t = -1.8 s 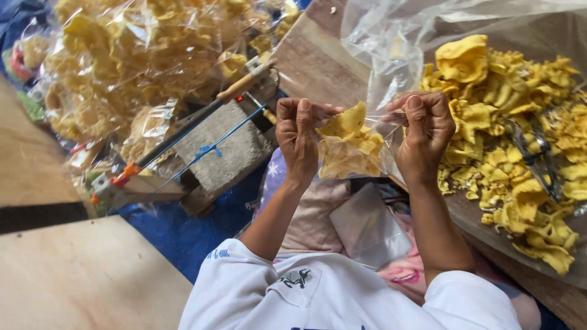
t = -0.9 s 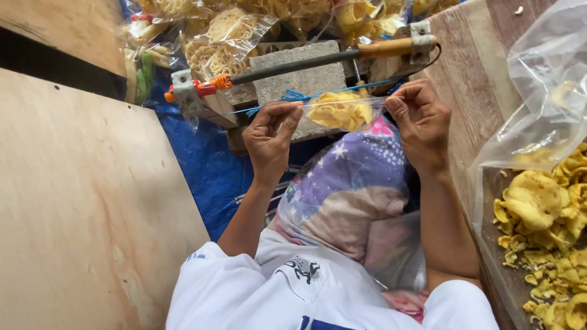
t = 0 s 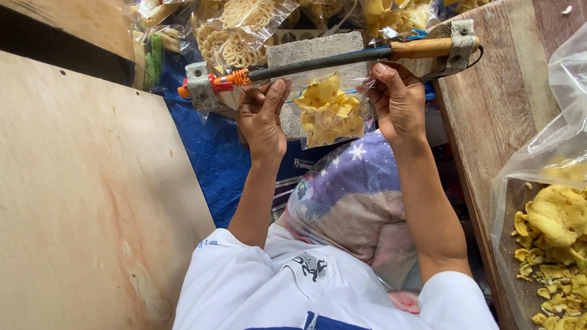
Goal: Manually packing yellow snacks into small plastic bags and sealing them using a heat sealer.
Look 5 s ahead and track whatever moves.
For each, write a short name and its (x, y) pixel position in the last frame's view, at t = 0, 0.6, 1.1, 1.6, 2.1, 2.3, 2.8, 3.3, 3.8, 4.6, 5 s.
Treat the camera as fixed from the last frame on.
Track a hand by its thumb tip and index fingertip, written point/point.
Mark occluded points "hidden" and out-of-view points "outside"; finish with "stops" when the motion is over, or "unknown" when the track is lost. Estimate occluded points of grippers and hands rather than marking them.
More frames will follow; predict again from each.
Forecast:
small clear bag of yellow snacks: (330, 110) (334, 108) (402, 154) outside outside outside outside outside hidden hidden hidden
small clear plastic bag: hidden hidden hidden hidden hidden hidden hidden hidden hidden (434, 319) outside
left hand: (276, 87)/(261, 101) (279, 86)/(264, 96) (340, 117)/(330, 99) outside outside outside outside outside (390, 301)/(395, 295) (455, 305)/(457, 303) outside/(482, 319)
right hand: (380, 69)/(380, 68) (383, 67)/(382, 64) (450, 144)/(450, 143) outside outside outside outside outside outside/(489, 323) outside outside

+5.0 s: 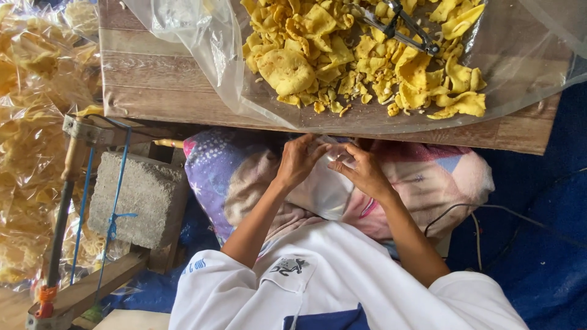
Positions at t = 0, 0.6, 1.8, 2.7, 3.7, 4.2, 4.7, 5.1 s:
small clear plastic bag: (326, 176) (355, 167) (260, 112) (233, 111) (301, 100) (322, 96) (330, 174) (307, 189)
metal tongs with black band: (395, 22) (395, 22) (380, 20) (315, 83) (429, 71) (457, 98) (375, 163) (366, 153)
large round yellow cracker: (286, 71) (286, 71) (286, 71) (286, 71) (354, 71) (385, 86) (321, 176) (315, 196)
left hand: (330, 149)/(322, 148) (335, 142)/(335, 144) (237, 138)/(243, 140) (219, 141)/(228, 142) (262, 118)/(272, 123) (283, 112)/(291, 120) (264, 114)/(308, 157) (296, 195)/(324, 168)
right hand: (330, 166)/(332, 155) (386, 140)/(384, 139) (382, 38)/(404, 1) (331, 98)/(331, 74) (454, 91)/(465, 52) (511, 108)/(504, 83) (422, 138)/(391, 139) (413, 153)/(388, 127)

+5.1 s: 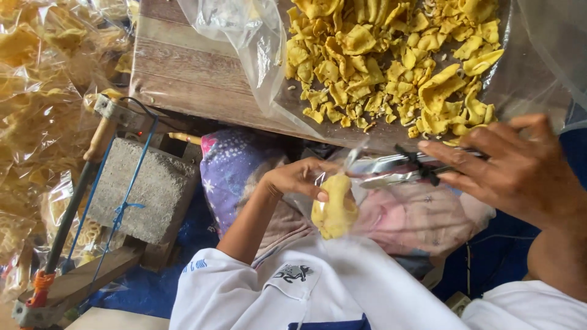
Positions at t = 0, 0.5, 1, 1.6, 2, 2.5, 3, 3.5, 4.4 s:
small clear plastic bag: (334, 197) (297, 180) (293, 153) (330, 108) (356, 118) (383, 106) (432, 115) (415, 133) (356, 150)
metal tongs with black band: (408, 166) (401, 63) (386, 42) (433, 43) (408, 113) (537, 82) (544, 126) (508, 139) (446, 83)
large round yellow cracker: (334, 205) (297, 185) (294, 155) (320, 121) (342, 124) (372, 118) (419, 116) (404, 136) (354, 158)
small yellow cracker: hidden hidden (350, 43) (382, 18) (369, 104) (383, 98) hidden hidden hidden
left hand: (323, 202)/(351, 178) (276, 188)/(306, 147) (281, 157)/(288, 120) (329, 133)/(319, 93) (349, 145)/(348, 99) (378, 140)/(373, 91) outside/(559, 269) (566, 326)/outside (356, 178)/(351, 155)
right hand: (445, 171)/(426, 143) (420, 72)/(420, 52) (405, 45)/(405, 30) (459, 42)/(461, 29) (452, 96)/(432, 87) (465, 127)/(491, 69) (479, 117)/(482, 118) (463, 131)/(462, 134) (427, 109)/(409, 114)

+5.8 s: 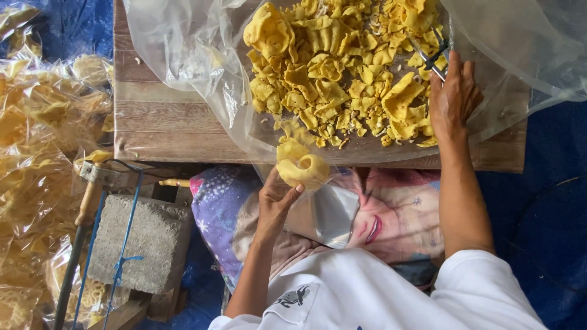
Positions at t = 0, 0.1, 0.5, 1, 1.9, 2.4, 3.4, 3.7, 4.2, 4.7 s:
small clear plastic bag: (302, 160) (305, 163) (304, 164) (299, 169) (301, 147) (313, 114) (269, 177) (269, 178) (273, 172) (280, 165)
metal tongs with black band: (434, 55) (432, 48) (388, 75) (453, 100) (439, 38) (448, 42) (340, 53) (372, 42) (349, 81) (338, 78)
large round yellow cracker: (304, 171) (307, 172) (306, 172) (301, 177) (305, 159) (307, 128) (272, 186) (272, 187) (276, 178) (283, 174)
small yellow cracker: (292, 150) (295, 152) (292, 155) (284, 158) (288, 137) (303, 105) (261, 166) (261, 167) (264, 158) (270, 155)
left hand: (302, 189)/(292, 163) (305, 192)/(295, 164) (306, 187)/(299, 168) (294, 192)/(289, 167) (299, 165)/(291, 139) (321, 139)/(304, 108) (274, 198)/(266, 172) (277, 201)/(268, 174) (289, 185)/(275, 169) (295, 180)/(281, 166)
right hand: (434, 73)/(452, 51) (435, 64)/(448, 44) (401, 92)/(410, 67) (457, 120)/(475, 97) (434, 56)/(446, 38) (440, 66)/(448, 38) (353, 69)/(353, 45) (379, 62)/(385, 37) (365, 93)/(363, 74) (349, 92)/(353, 68)

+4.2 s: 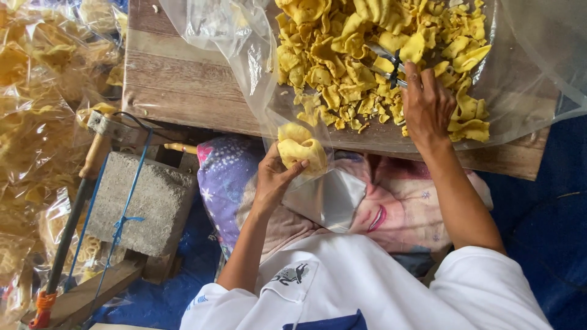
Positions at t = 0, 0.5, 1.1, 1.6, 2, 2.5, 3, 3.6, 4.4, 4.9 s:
small clear plastic bag: (301, 148) (310, 142) (302, 146) (353, 96) (378, 97) (343, 100) (266, 116) (324, 96) (349, 86) (346, 95)
metal tongs with black band: (393, 66) (380, 62) (397, 53) (465, 54) (466, 92) (516, 44) (397, 108) (443, 65) (500, 26) (407, 31)
large round yellow cracker: (303, 155) (312, 152) (304, 154) (342, 110) hidden hidden hidden hidden hidden hidden
small yellow cracker: (293, 133) (302, 130) (295, 132) (345, 89) hidden hidden hidden hidden hidden hidden
curled yellow cracker: (381, 9) (381, 9) (380, 17) (433, 9) (397, 87) (356, 87) (258, 106) (322, 79) (343, 74) hidden
flat yellow cracker: hidden hidden hidden hidden hidden hidden (366, 78) (395, 59) (366, 95) hidden
left hand: (315, 165)/(303, 146) (324, 160)/(311, 144) (309, 161)/(301, 140) (346, 128)/(328, 96) (369, 132)/(362, 86) (337, 133)/(330, 99) (288, 147)/(263, 121) (333, 130)/(310, 90) (347, 134)/(319, 79) (355, 140)/(318, 71)
right hand: (406, 82)/(410, 61) (388, 79)/(400, 53) (406, 70)/(415, 49) (474, 89)/(487, 52) (504, 106)/(494, 79) (519, 76)/(538, 20) (412, 119)/(415, 98) (458, 79)/(465, 60) (483, 63)/(520, 21) (406, 57)/(366, 29)

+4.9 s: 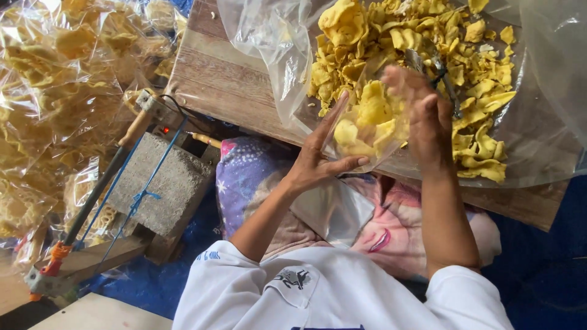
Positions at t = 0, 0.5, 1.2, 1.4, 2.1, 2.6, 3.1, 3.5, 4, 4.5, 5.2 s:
small clear plastic bag: (370, 121) (312, 139) (224, 174) (199, 180) (90, 218) (96, 214) (95, 214) (98, 212) (109, 208) (261, 207) (420, 213)
left hand: (370, 162)/(349, 96) (294, 131)/(295, 117) (159, 163)/(170, 156) (138, 177)/(138, 168) (74, 250)/(56, 252) (52, 242)/(55, 255) (51, 242)/(52, 255) (55, 240)/(55, 254) (80, 236)/(60, 242) (252, 196)/(249, 190) (394, 235)/(398, 166)
right hand: (428, 98)/(396, 69) (329, 111)/(342, 99) (253, 124)/(248, 128) (228, 130)/(224, 121) (121, 183)/(114, 182) (90, 170)/(97, 165) (89, 169)/(95, 165) (94, 166)/(99, 164) (127, 179)/(129, 176) (267, 188)/(270, 186) (512, 220)/(501, 220)

